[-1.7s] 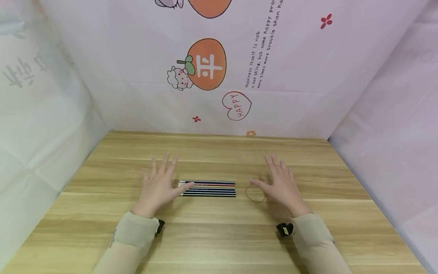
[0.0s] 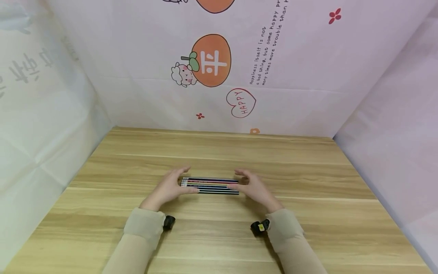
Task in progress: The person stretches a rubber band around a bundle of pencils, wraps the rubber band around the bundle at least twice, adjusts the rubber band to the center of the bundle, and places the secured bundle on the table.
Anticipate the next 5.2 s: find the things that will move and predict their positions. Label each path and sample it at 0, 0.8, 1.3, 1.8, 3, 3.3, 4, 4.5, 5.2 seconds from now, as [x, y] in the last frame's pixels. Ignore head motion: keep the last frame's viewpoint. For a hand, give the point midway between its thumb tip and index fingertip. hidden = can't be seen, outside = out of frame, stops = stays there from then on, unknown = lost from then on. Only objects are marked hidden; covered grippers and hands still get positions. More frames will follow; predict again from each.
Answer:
left hand: [199, 178] [197, 183] [195, 186] [195, 187] [197, 189] [197, 190] [198, 191] stops
right hand: [235, 177] [233, 182] [234, 186] [234, 187] [234, 190] [234, 191] [236, 193] [235, 191] [234, 190]

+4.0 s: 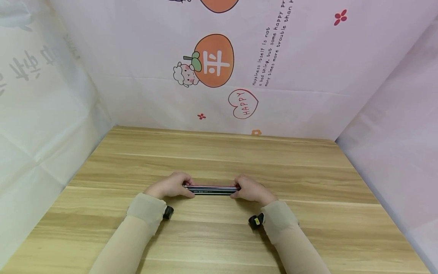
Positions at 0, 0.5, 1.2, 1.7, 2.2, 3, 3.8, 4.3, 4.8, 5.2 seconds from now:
bundle of striped pencils: [211, 190] [212, 189] [212, 189] [214, 190] [214, 188] [220, 186] stops
left hand: [199, 193] [198, 194] [198, 196] [203, 198] [205, 195] [212, 195] stops
right hand: [237, 195] [236, 193] [235, 192] [236, 193] [236, 193] [238, 191] [248, 185] [261, 183] [269, 189] [268, 186]

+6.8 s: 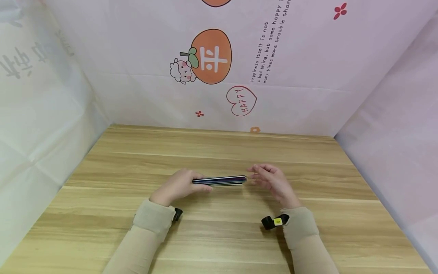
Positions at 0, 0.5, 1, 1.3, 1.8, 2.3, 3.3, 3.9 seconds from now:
bundle of striped pencils: [218, 181] [218, 180] [220, 181] [220, 180] [222, 179] [222, 178] [225, 177] [224, 171]
tan rubber band: [253, 179] [245, 178] [241, 180] [238, 178] [237, 178] [238, 177] [241, 176] [239, 169]
left hand: [215, 189] [215, 187] [217, 188] [217, 187] [219, 187] [219, 185] [222, 183] [220, 179]
right hand: [256, 167] [247, 170] [240, 172] [237, 176] [235, 178] [235, 181] [236, 177] [241, 168]

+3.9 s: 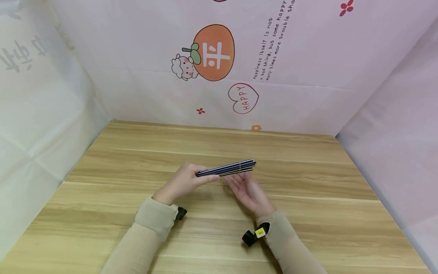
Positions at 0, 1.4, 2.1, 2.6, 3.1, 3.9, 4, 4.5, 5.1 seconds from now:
bundle of striped pencils: [225, 170] [224, 173] [226, 179] [225, 181] [227, 184] [232, 183] [233, 182] [231, 170] [230, 166]
tan rubber band: [240, 167] [241, 168] [244, 172] [242, 177] [245, 181] [250, 183] [250, 181] [247, 168] [244, 160]
left hand: [222, 177] [213, 183] [221, 187] [219, 187] [222, 188] [227, 186] [227, 185] [227, 177] [228, 176]
right hand: [242, 166] [243, 164] [240, 169] [238, 172] [240, 171] [245, 168] [244, 168] [248, 162] [259, 156]

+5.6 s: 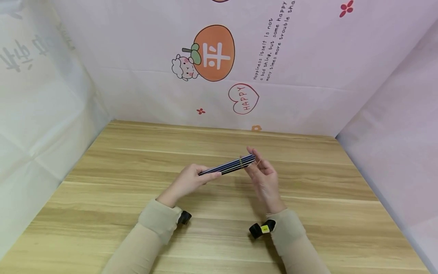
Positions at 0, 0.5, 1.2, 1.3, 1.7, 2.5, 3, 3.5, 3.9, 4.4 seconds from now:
bundle of striped pencils: [227, 167] [226, 171] [225, 177] [225, 178] [225, 178] [226, 180] [225, 179] [225, 172] stops
tan rubber band: [242, 162] [241, 167] [243, 174] [243, 174] [240, 176] [238, 179] [239, 177] [243, 171] [246, 171] [243, 172]
left hand: [223, 178] [217, 184] [217, 186] [216, 187] [218, 188] [221, 188] [219, 188] [220, 173] [219, 167] [215, 166]
right hand: [255, 156] [249, 162] [242, 174] [242, 175] [243, 177] [237, 181] [244, 178] [248, 171] [249, 169] [246, 166]

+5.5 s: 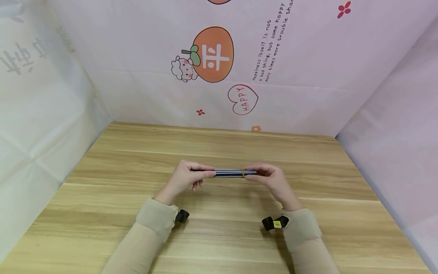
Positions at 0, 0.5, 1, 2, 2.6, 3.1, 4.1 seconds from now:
bundle of striped pencils: [224, 174] [228, 177] [229, 177] [230, 180] [228, 184] [228, 179] [228, 176]
tan rubber band: [244, 174] [240, 178] [241, 177] [239, 180] [234, 185] [232, 179] [231, 176]
left hand: [219, 173] [222, 176] [222, 176] [225, 178] [231, 183] [223, 176] [210, 173]
right hand: [250, 173] [244, 178] [248, 179] [243, 182] [234, 187] [239, 179] [254, 176]

